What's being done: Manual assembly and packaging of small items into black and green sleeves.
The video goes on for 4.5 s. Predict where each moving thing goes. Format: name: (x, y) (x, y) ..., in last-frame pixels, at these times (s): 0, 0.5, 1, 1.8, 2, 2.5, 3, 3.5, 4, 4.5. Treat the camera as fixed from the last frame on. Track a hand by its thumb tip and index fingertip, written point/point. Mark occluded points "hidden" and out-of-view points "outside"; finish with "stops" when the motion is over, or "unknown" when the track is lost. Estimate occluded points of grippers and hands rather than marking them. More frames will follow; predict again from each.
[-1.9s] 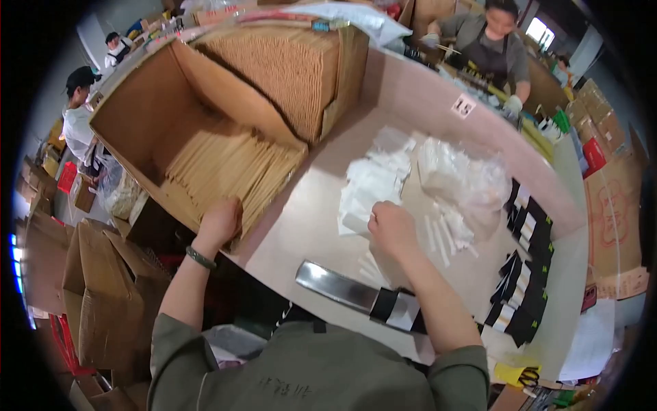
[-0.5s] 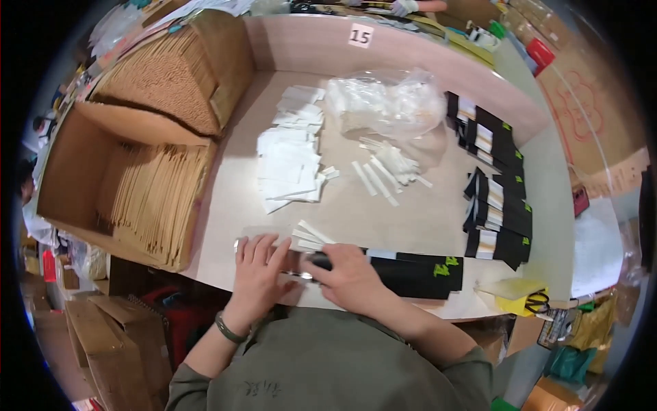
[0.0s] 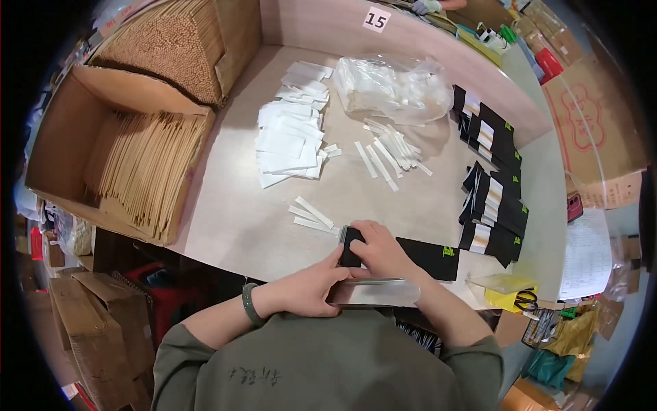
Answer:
shiny metal loading scoop: (370, 293) (292, 257) (261, 250) (261, 250) (261, 250) (261, 250) (323, 246) (303, 241) (290, 246) (290, 246)
black sleeve with green logo: (411, 256) (383, 251) (334, 262) (334, 262) (347, 264) (371, 273) hidden hidden hidden hidden
black sleeve with green logo: hidden hidden hidden hidden hidden hidden (392, 254) (407, 256) (388, 254) (388, 254)
stack of empty black sleeves: (413, 259) hidden hidden hidden hidden hidden (400, 257) stops
pair of wooden chopsticks: hidden hidden hidden (155, 180) (254, 247) hidden hidden hidden hidden hidden
paper-wrapped toothpick: (314, 212) (314, 212) (297, 225) (273, 243) (287, 248) hidden hidden hidden hidden hidden
left hand: (341, 307)/(350, 286) (290, 280)/(298, 241) (153, 197)/(146, 190) (163, 196)/(163, 189) (212, 253)/(215, 250) (321, 258)/(319, 233) (312, 288)/(305, 262) (291, 264)/(286, 232) (184, 182)/(171, 164) (159, 194)/(159, 180)
right hand: (350, 269)/(354, 250) (330, 253)/(338, 254) (314, 184)/(316, 183) (290, 257)/(294, 250) (315, 269)/(325, 257) (323, 266)/(324, 244) (391, 263)/(398, 235) (345, 247)/(356, 248) (366, 173)/(372, 175) (313, 164)/(316, 160)

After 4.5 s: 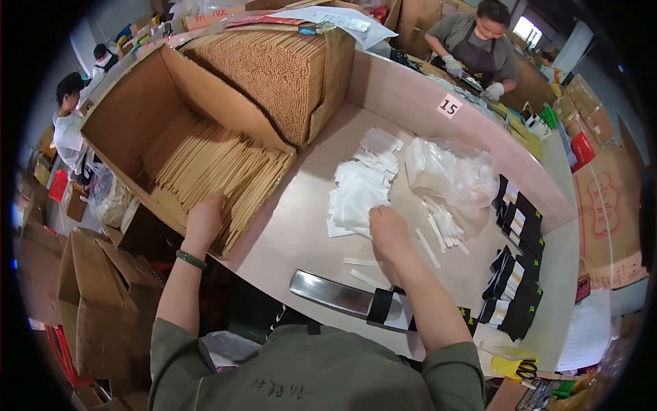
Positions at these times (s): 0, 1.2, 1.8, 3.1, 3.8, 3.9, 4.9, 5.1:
shiny metal loading scoop: (344, 298) (344, 298) (353, 286) (358, 298) (346, 292) stops
folded white napkin: (354, 216) (354, 287) hidden hidden hidden hidden hidden hidden
bunch of folded white napkins: (381, 143) (381, 143) (381, 143) (381, 143) (385, 155) (381, 150) (363, 243) (363, 243)
paper-wrapped toothpick: (428, 249) (428, 249) (428, 249) (428, 249) (417, 247) (414, 248) (361, 296) (361, 290)
left hand: (220, 206)/(222, 192) (335, 272)/(332, 262) (338, 296)/(341, 272) (345, 316)/(355, 280) (374, 164)/(378, 148) (372, 159)/(375, 145) (254, 227)/(245, 211) (217, 210)/(212, 205)
right hand: (371, 223)/(374, 220) (360, 318)/(370, 305) (363, 315)/(359, 300) (378, 299)/(385, 304) (419, 266)/(428, 264) (418, 265)/(427, 264) (377, 299)/(379, 296) (372, 298)/(373, 294)

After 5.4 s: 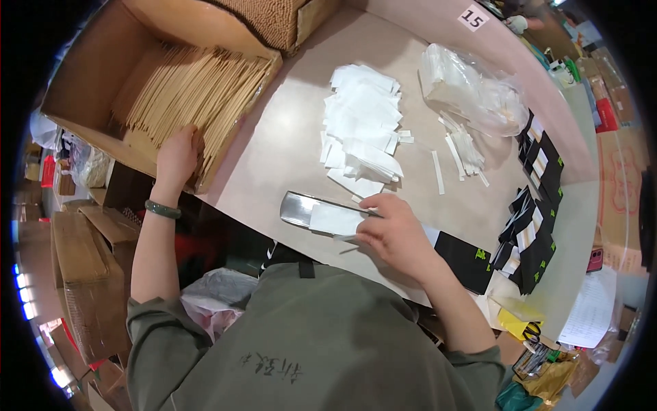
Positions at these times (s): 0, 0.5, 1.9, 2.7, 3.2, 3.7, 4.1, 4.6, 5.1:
shiny metal loading scoop: (337, 220) (337, 220) (377, 232) (365, 234) (344, 226) (344, 226) (344, 226) (344, 226) (370, 217)
black sleeve with green logo: hidden hidden (424, 248) (445, 257) (433, 254) (433, 254) (433, 254) (435, 260) (445, 263)
pair of wooden chopsticks: hidden hidden hidden hidden hidden hidden (196, 75) (354, 228) hidden
folded white napkin: hidden hidden hidden hidden hidden (367, 170) (338, 217) hidden hidden
paper-wrapped toothpick: (349, 238) (343, 221) hidden hidden hidden hidden hidden hidden hidden
paper-wrapped toothpick: (437, 172) (437, 172) (437, 172) (437, 172) (436, 173) (387, 194) (340, 214) hidden hidden
left hand: (195, 137)/(193, 132) (307, 203)/(314, 197) (351, 268)/(352, 246) (333, 245)/(356, 205) (336, 179)/(346, 169) (199, 137)/(193, 136) (192, 134)/(193, 125) (327, 225)/(330, 218) (338, 226)/(347, 193)
right hand: (360, 238)/(365, 233) (386, 255)/(400, 250) (432, 258)/(446, 238) (389, 224)/(392, 228) (433, 187)/(437, 189) (378, 191)/(383, 191) (359, 234)/(361, 230) (370, 256)/(382, 244) (384, 250)/(385, 229)

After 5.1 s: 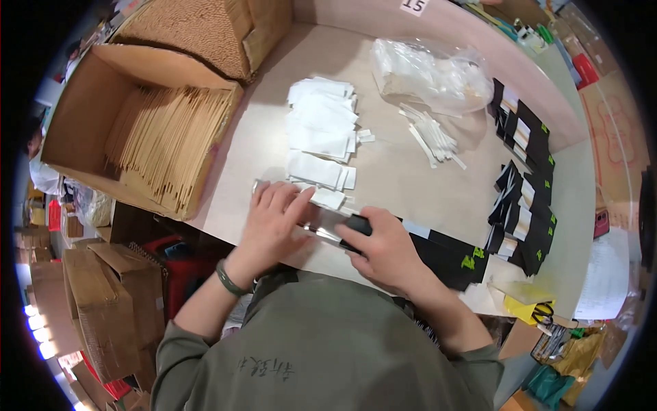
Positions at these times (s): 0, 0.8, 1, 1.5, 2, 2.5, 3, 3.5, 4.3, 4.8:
shiny metal loading scoop: (316, 220) (335, 219) (325, 235) (293, 227) (293, 227) (293, 227) (293, 227) (314, 242) (326, 217) (325, 236)
black sleeve with green logo: hidden (435, 247) (427, 247) (417, 252) (417, 252) (417, 252) (419, 251) (431, 247) hidden hidden
black sleeve with green logo: hidden hidden hidden hidden hidden hidden hidden hidden (435, 241) (421, 248)
folded white napkin: hidden hidden hidden hidden (323, 183) (326, 224) hidden hidden hidden hidden
paper-wrapped toothpick: hidden (423, 140) (423, 140) (426, 138) (381, 178) (327, 227) hidden hidden hidden hidden
left hand: (309, 234)/(311, 201) (306, 245)/(307, 216) (309, 253)/(320, 219) (206, 186)/(198, 170) (187, 172)/(185, 169) (178, 170)/(180, 165) (329, 233)/(331, 222) (326, 236)/(324, 208) (305, 241)/(303, 210) (313, 254)/(323, 215)
right hand: (358, 250)/(354, 229) (371, 228)/(384, 233) (356, 235)/(367, 239) (425, 157)/(429, 159) (341, 196)/(348, 197) (349, 239)/(355, 229) (353, 259)/(362, 242) (376, 253)/(374, 242) (370, 229)/(384, 233) (353, 233)/(361, 236)

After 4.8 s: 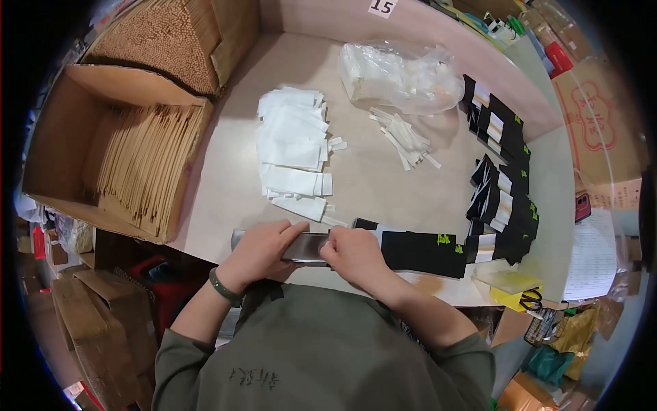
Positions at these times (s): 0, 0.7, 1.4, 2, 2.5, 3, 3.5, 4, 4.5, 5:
shiny metal loading scoop: (305, 248) (285, 238) (285, 238) (285, 238) (285, 238) (305, 245) (319, 233) (296, 249) (333, 244) (303, 249)
black sleeve with green logo: (398, 252) (359, 258) (359, 258) (359, 258) (388, 252) (443, 244) hidden hidden hidden hidden
black sleeve with green logo: hidden hidden hidden hidden hidden hidden (422, 254) (410, 249) (422, 251) (396, 248)
pair of wooden chopsticks: hidden hidden (215, 159) (278, 190) (308, 232) hidden hidden hidden hidden hidden
folded white napkin: hidden hidden (289, 198) (284, 236) hidden hidden hidden hidden hidden hidden
paper-wrapped toothpick: (334, 220) (348, 206) hidden hidden hidden hidden hidden hidden hidden hidden
left hand: (296, 265)/(302, 226) (161, 186)/(154, 178) (207, 216)/(210, 211) (238, 228)/(245, 226) (288, 234)/(285, 225) (289, 252)/(285, 229) (305, 272)/(303, 250) (282, 264)/(290, 229) (309, 272)/(312, 251) (298, 264)/(305, 226)
right hand: (332, 241)/(341, 244) (358, 207)/(359, 199) (306, 210)/(312, 208) (303, 248)/(306, 239) (331, 262)/(337, 244) (365, 250)/(372, 237) (354, 251)/(369, 237) (346, 240)/(356, 244) (353, 254)/(368, 243) (333, 234)/(340, 236)

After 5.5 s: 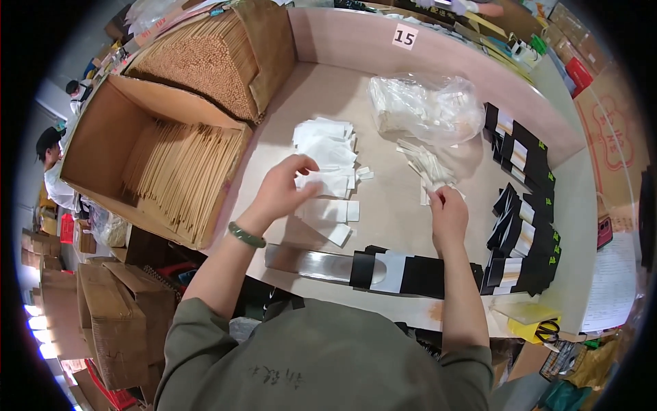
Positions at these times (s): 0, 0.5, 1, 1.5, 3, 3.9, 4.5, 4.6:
shiny metal loading scoop: (325, 266) (325, 266) (325, 266) (325, 266) (325, 266) (346, 265) (382, 290) (362, 263)
stack of empty black sleeves: (431, 272) (431, 272) (431, 272) (431, 272) (431, 272) (431, 272) (412, 264) (413, 263)
pile of filled black sleeves: (523, 241) (523, 241) (523, 241) (523, 241) (523, 241) (531, 198) (517, 178) (517, 178)
folded white napkin: (323, 184) (319, 186) (339, 209) (322, 265) hidden hidden hidden hidden
paper-wrapped toothpick: (429, 185) (417, 203) (341, 220) hidden hidden hidden hidden hidden
left hand: (319, 192)/(317, 180) (300, 198)/(302, 198) (325, 218)/(327, 198) (310, 264)/(302, 260) (338, 259)/(339, 247) (340, 298)/(333, 278) (348, 311)/(346, 292) (337, 292)/(333, 277)
right hand: (429, 197)/(435, 200) (414, 217)/(417, 213) (350, 222)/(350, 216) (343, 263)/(346, 262) (359, 284)/(368, 270) (518, 247)/(532, 204) (370, 276)/(369, 259) (366, 274)/(377, 259)

